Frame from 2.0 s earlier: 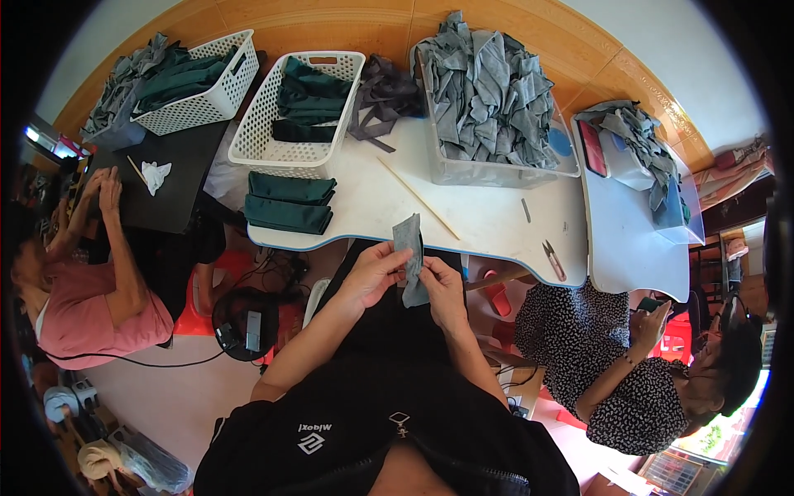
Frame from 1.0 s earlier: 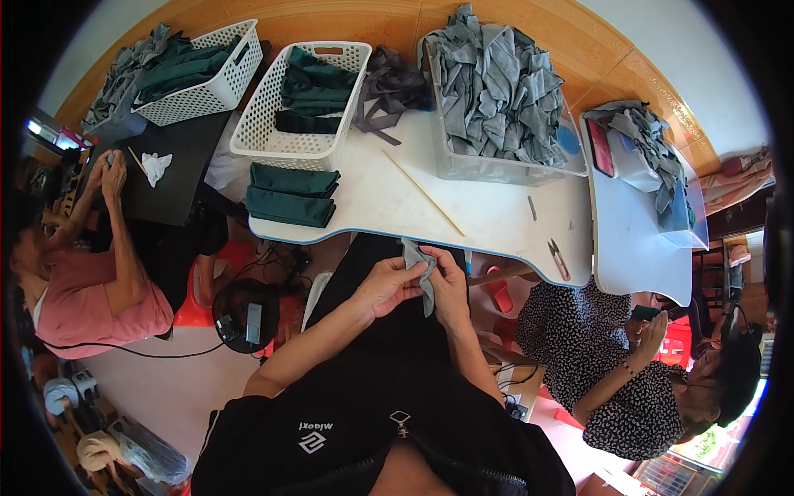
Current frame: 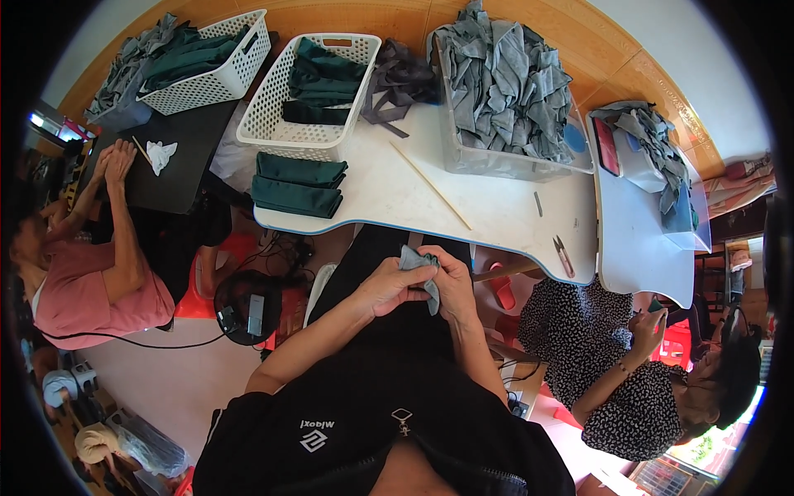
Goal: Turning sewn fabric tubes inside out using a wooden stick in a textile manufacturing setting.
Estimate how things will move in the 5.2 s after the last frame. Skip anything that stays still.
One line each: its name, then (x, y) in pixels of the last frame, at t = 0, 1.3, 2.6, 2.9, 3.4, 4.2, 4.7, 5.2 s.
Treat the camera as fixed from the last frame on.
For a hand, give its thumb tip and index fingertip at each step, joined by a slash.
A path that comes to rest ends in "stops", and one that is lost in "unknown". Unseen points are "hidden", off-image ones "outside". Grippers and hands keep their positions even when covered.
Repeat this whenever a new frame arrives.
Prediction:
grey-and-green fabric tube: (422, 269) (412, 282) (448, 262) (433, 247) (431, 248) (422, 258) stops
left hand: (426, 281)/(430, 281) (417, 286)/(418, 290) (422, 276)/(425, 268) (419, 268)/(421, 266) (422, 280)/(422, 279) (428, 286)/(431, 286) (424, 273)/(425, 277) (427, 282)/(434, 291)
right hand: (420, 278)/(412, 268) (429, 285)/(416, 301) (463, 256)/(449, 239) (434, 267)/(443, 255) (430, 281)/(434, 273) (427, 287)/(428, 275) (425, 285)/(425, 279) (429, 276)/(429, 265)

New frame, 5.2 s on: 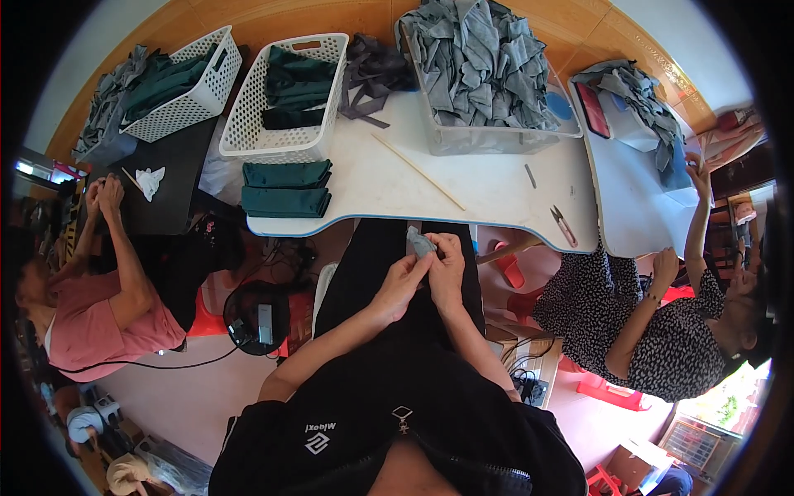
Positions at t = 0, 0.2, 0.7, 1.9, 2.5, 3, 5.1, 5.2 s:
grey-and-green fabric tube: (421, 246) (424, 242) (411, 281) (409, 186) (409, 152) stops
grey-and-green fabric tube: hidden hidden hidden hidden hidden (536, 43) (448, 225) (449, 225)
thin wooden stick: (418, 171) (418, 171) (418, 171) (418, 171) (486, 171) (483, 181) stops
left hand: (424, 267)/(433, 276) (419, 259)/(422, 269) (422, 276)/(412, 278) (392, 186)/(381, 166) (429, 199)/(423, 171) (581, 431)/(638, 417) (435, 229)/(435, 233) (435, 227)/(434, 232)
right hand: (426, 261)/(425, 250) (423, 261)/(424, 250) (410, 295)/(407, 307) (453, 228)/(451, 226) (520, 196)/(523, 192) (531, 69)/(533, 70) (445, 240)/(449, 243) (449, 237)/(453, 241)

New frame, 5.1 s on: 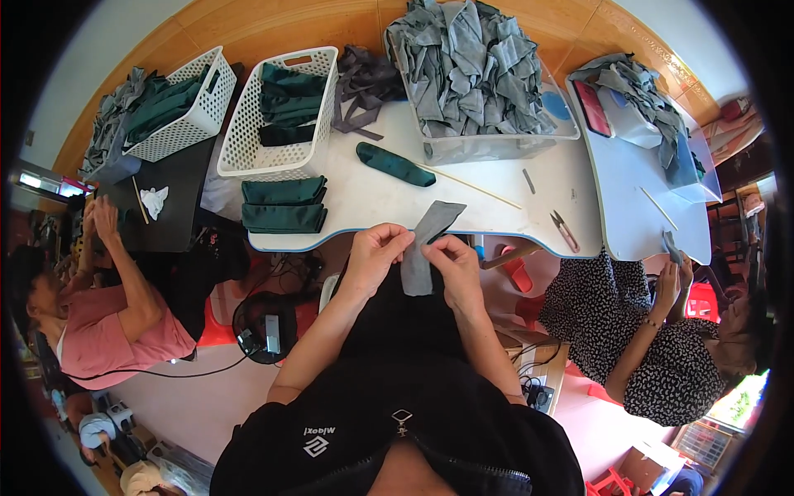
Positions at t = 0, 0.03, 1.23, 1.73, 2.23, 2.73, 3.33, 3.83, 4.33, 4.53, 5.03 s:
grey-and-green fabric tube: (422, 246) (423, 246) (392, 293) (394, 252) (395, 260) (398, 265) (408, 263) (387, 291) (379, 265) (400, 267) (413, 258)
left hand: (408, 251)/(409, 254) (408, 249)/(409, 253) (382, 320)/(385, 318) (385, 266)/(387, 252) (398, 278)/(403, 272) (401, 277)/(409, 281) (398, 267)/(387, 280) (393, 286)/(399, 283) (361, 269)/(365, 260) (362, 263)/(364, 252) (390, 289)/(392, 273)
right hand: (419, 261)/(424, 264) (423, 258)/(427, 261) (403, 309)/(406, 310) (403, 275)/(397, 268) (401, 275)/(395, 264) (404, 275)/(397, 258) (403, 280)/(405, 273) (406, 295)/(399, 318) (440, 291)/(427, 269) (419, 285)/(419, 260) (435, 259)/(418, 248)

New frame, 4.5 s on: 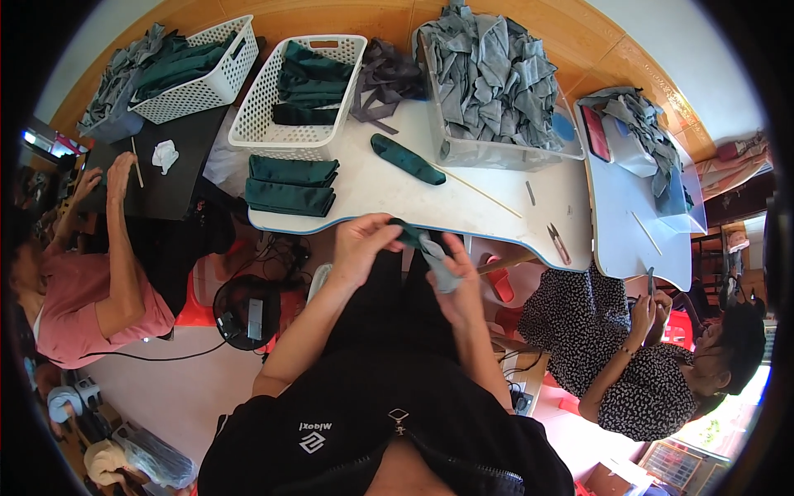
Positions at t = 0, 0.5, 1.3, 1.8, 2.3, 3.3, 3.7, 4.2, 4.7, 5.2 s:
grey-and-green fabric tube: (427, 250) (443, 242) (423, 230) (418, 235) (419, 244) (431, 271) (409, 284) (436, 272) (430, 203) (397, 156)
left hand: (391, 242)/(393, 231) (417, 270)/(421, 254) (416, 268)/(416, 261) (417, 264)/(420, 263) (424, 257)/(429, 265) (421, 277)/(404, 286) (411, 289)/(403, 289) (415, 283)/(419, 272) (398, 182)/(398, 177) (429, 193)/(424, 157)
right hand: (443, 270)/(442, 247) (464, 245)/(447, 233) (426, 263)/(425, 253) (419, 265)/(419, 255) (424, 266)/(423, 254) (419, 288)/(416, 283) (430, 297)/(409, 302) (461, 292)/(440, 286) (456, 245)/(454, 240) (544, 89)/(545, 82)

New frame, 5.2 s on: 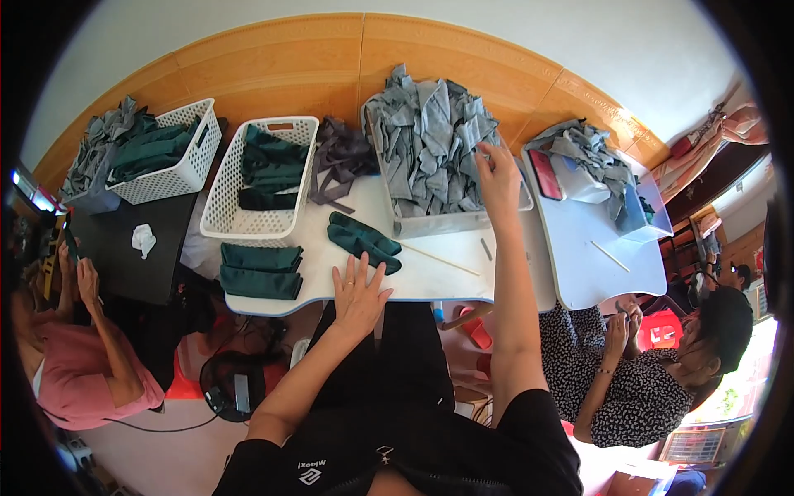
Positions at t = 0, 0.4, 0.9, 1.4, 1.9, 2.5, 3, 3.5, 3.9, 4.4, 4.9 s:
grey-and-green fabric tube: (476, 151) (465, 132) (360, 289) (379, 312) (382, 314) (375, 314) (375, 326) (374, 315) (372, 332) (368, 338) (366, 321)
left hand: (378, 284)/(369, 254) (373, 305)/(366, 281) (347, 299)/(359, 295) (363, 326)/(359, 317) (374, 334)/(375, 333) (371, 329)/(374, 329) (372, 331)/(377, 333) (380, 337)/(380, 341) (366, 330)/(359, 338) (359, 347)/(365, 337) (351, 331)/(352, 322)
right hand: (470, 171)/(472, 163) (464, 140)/(465, 130) (379, 320)/(379, 299) (383, 330)/(386, 329) (383, 332)/(389, 333) (381, 338)/(377, 328) (382, 338)/(376, 327) (382, 334)/(375, 320) (372, 350)/(371, 347) (397, 340)/(387, 358) (397, 367)/(401, 331)

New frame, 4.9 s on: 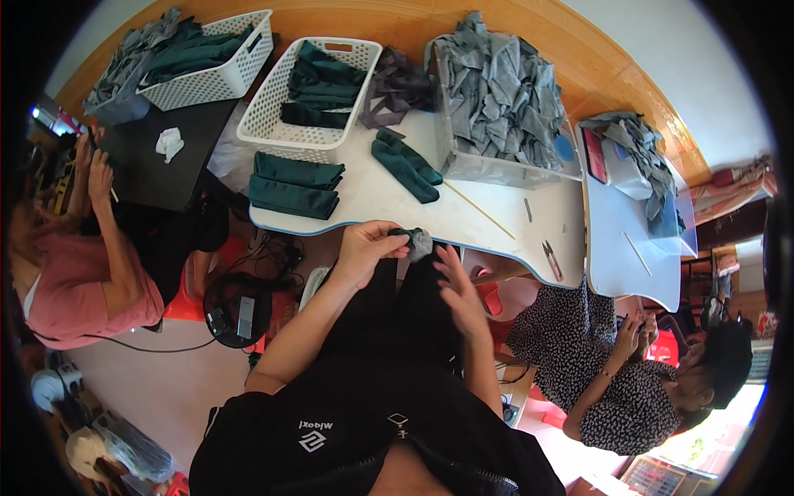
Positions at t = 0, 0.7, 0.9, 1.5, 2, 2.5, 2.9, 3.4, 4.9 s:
grey-and-green fabric tube: (416, 242) (437, 240) (428, 239) (423, 247) (422, 248) (434, 253) (425, 258) (395, 301) (444, 277)
left hand: (398, 250)/(400, 241) (421, 268)/(423, 260) (415, 262)/(418, 260) (418, 259)/(421, 258) (427, 271)/(429, 270) (429, 275)/(437, 282) (409, 267)/(409, 280) (422, 292)/(405, 297) (426, 286)/(429, 281)
right hand: (437, 300)/(445, 264) (459, 254)/(461, 232) (419, 267)/(426, 255) (431, 269)/(431, 259) (426, 273)/(426, 257) (436, 274)/(434, 261) (420, 277)/(425, 270) (407, 319)/(406, 336) (450, 315)/(458, 279)

